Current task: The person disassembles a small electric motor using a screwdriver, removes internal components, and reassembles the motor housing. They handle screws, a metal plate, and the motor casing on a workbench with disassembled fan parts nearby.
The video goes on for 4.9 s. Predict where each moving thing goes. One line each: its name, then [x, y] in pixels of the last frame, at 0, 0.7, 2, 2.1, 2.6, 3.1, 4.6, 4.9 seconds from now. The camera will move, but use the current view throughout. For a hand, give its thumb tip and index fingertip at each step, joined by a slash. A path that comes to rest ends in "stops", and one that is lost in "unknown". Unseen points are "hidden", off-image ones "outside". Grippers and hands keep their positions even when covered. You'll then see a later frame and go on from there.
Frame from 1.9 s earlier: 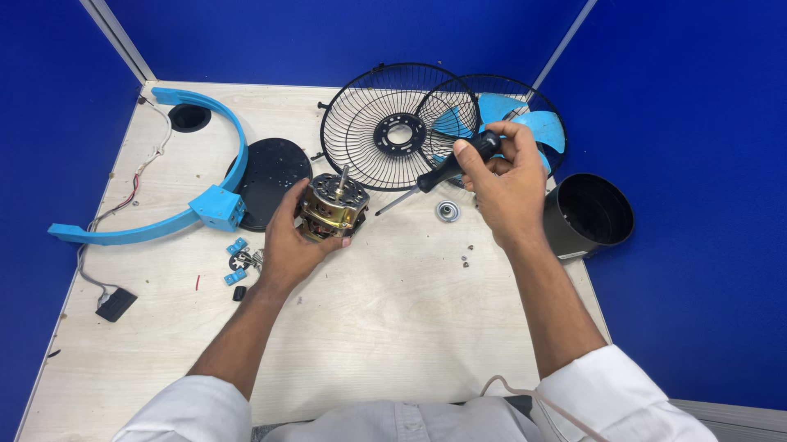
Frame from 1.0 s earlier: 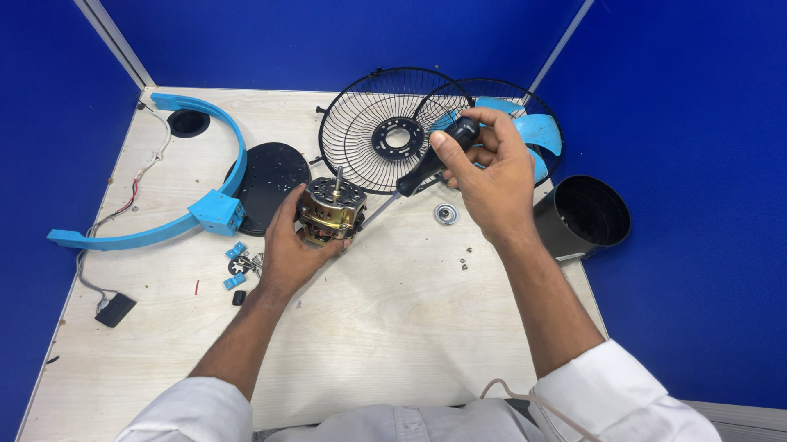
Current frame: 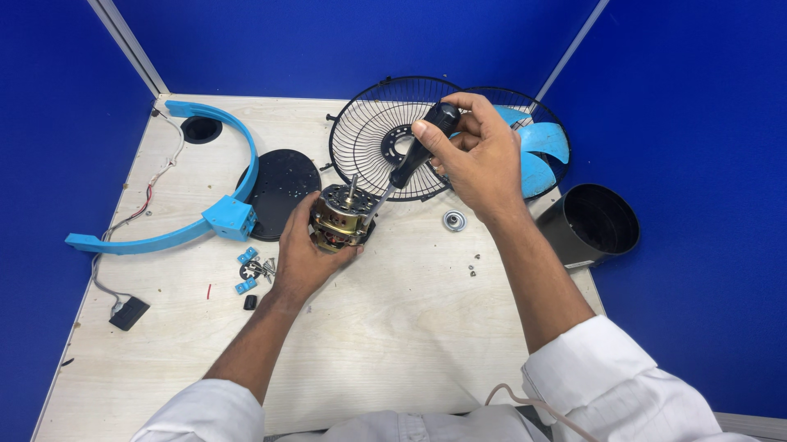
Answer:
black-handled screwdriver: [405, 171] [404, 173] [441, 248] [436, 248] [422, 248] [449, 252] [423, 253] [432, 247]
left hand: [363, 249]/[315, 192] [362, 253]/[317, 191] [358, 227]/[330, 192] [359, 220]/[334, 195] [307, 194]/[331, 188] [327, 199]/[338, 196] [364, 236]/[343, 193] [385, 237]/[337, 196]
right hand: [419, 124]/[439, 108] [422, 127]/[437, 112] [484, 237]/[482, 247] [478, 240]/[476, 248] [456, 242]/[460, 248] [360, 229]/[360, 215] [424, 286]/[432, 254] [450, 259]/[444, 254]

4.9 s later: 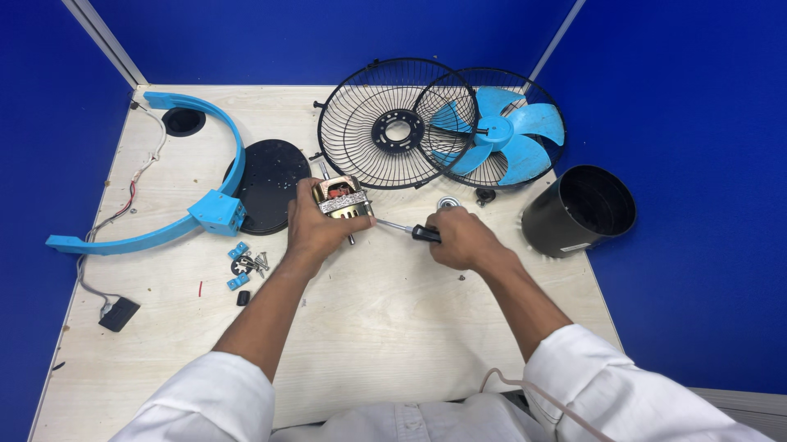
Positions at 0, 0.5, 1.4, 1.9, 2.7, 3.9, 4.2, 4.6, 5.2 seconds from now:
brass-colored electric fan motor: [342, 203] [334, 213] [347, 224] [347, 228] stops
black-handled screwdriver: [421, 233] [446, 208] [437, 224] [442, 217] [444, 232] [446, 231] [447, 224] stops
left hand: [373, 225]/[322, 185] [304, 242]/[347, 178] [337, 192]/[340, 192] [348, 197]/[350, 197] [348, 201]/[352, 200] [352, 197]/[356, 200] [351, 197]/[353, 200] [347, 199]/[351, 199] [345, 200]/[349, 200]
right hand: [441, 244]/[435, 239] [452, 229]/[456, 212] [444, 239]/[445, 231] [454, 231]/[446, 215] [456, 243]/[447, 232] [460, 238]/[451, 239] [477, 225]/[456, 223] [466, 216]/[464, 234] [465, 228]/[456, 233]

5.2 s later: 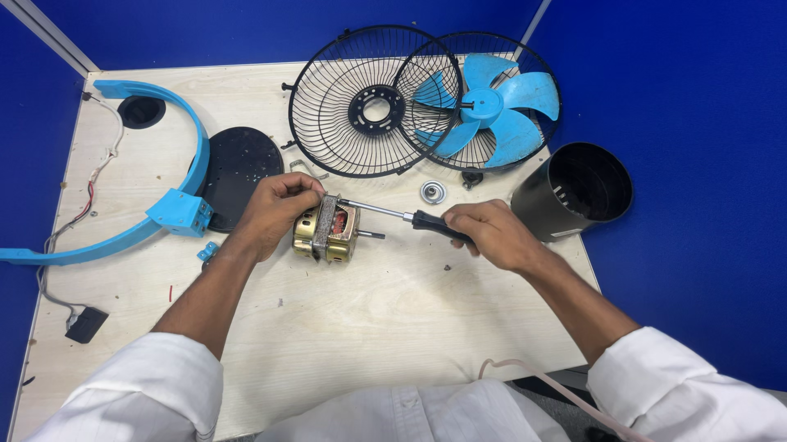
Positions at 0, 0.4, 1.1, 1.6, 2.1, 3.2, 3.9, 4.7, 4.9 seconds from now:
black-handled screwdriver: [423, 221] [427, 203] [426, 217] [425, 216] [425, 209] stops
right hand: [449, 219]/[440, 224] [504, 165]/[471, 185] [458, 205]/[452, 203] [476, 209]/[467, 192] [491, 212]/[475, 190] [499, 172]/[463, 196] [465, 198]/[463, 185] [471, 181]/[465, 203] [491, 190]/[478, 190]

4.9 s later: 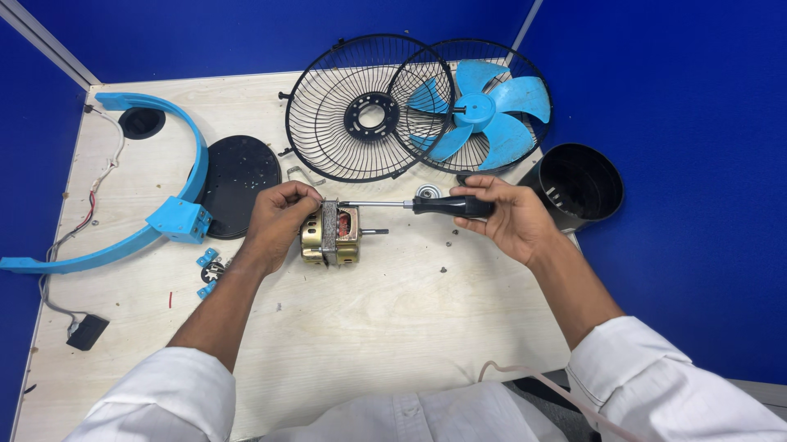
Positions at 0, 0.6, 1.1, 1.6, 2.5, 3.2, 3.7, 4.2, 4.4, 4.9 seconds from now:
black-handled screwdriver: [423, 205] [408, 220] [438, 201] [428, 206] [426, 206] [426, 211] stops
right hand: [488, 191]/[475, 191] [441, 241]/[446, 212] [481, 199]/[467, 197] [473, 203]/[460, 200] [472, 203]/[458, 201] [476, 195]/[461, 197] [483, 183]/[459, 208] [484, 176]/[456, 212] [472, 217]/[463, 201] [454, 209]/[452, 215]

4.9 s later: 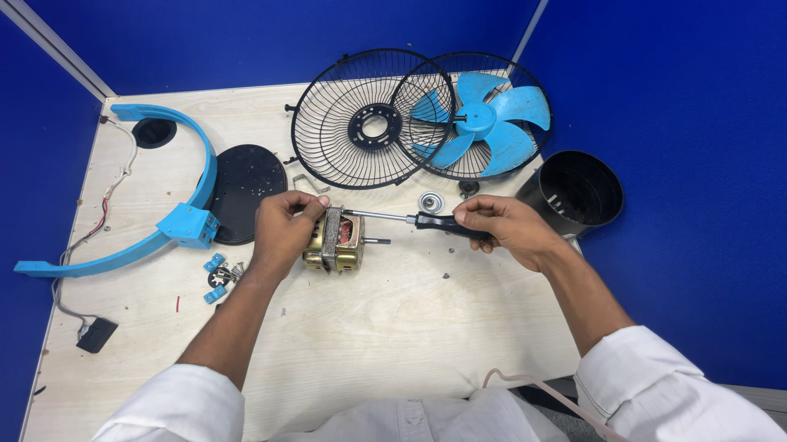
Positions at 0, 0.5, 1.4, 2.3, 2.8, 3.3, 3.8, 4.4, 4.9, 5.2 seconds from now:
black-handled screwdriver: [425, 221] [420, 237] [434, 222] [437, 222] [436, 226] [434, 229] [435, 228] [430, 233] [416, 237] [447, 224]
left hand: [325, 201]/[323, 208] [327, 214]/[328, 210] [328, 210]/[333, 207] [329, 213]/[330, 212] [328, 212]/[334, 208] [330, 209]/[334, 209] [333, 212]/[334, 210] [331, 208]/[332, 209] [335, 214]/[338, 212] [332, 216]/[331, 211]
right hand: [455, 216]/[453, 222] [450, 251]/[448, 230] [472, 224]/[461, 225] [478, 223]/[465, 222] [477, 227]/[466, 227] [474, 230]/[463, 229] [476, 231]/[463, 228] [456, 251]/[458, 241] [449, 232]/[442, 232] [492, 225]/[477, 220]

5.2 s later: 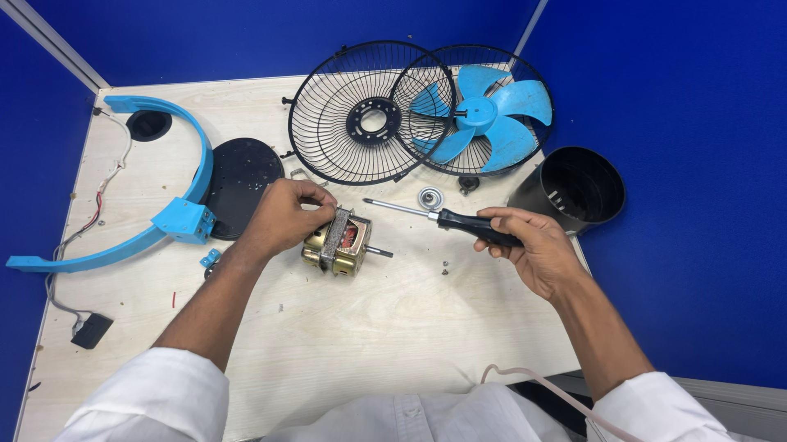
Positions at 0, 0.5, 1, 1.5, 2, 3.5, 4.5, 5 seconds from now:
black-handled screwdriver: [448, 220] [438, 227] [436, 228] [436, 228] [436, 229] [434, 229] [434, 237] [446, 233]
right hand: [494, 221]/[478, 216] [484, 226]/[467, 225] [483, 227]/[466, 226] [482, 227]/[466, 226] [483, 225]/[464, 227] [462, 225]/[464, 228] [452, 227]/[454, 253] [467, 257]/[464, 233]

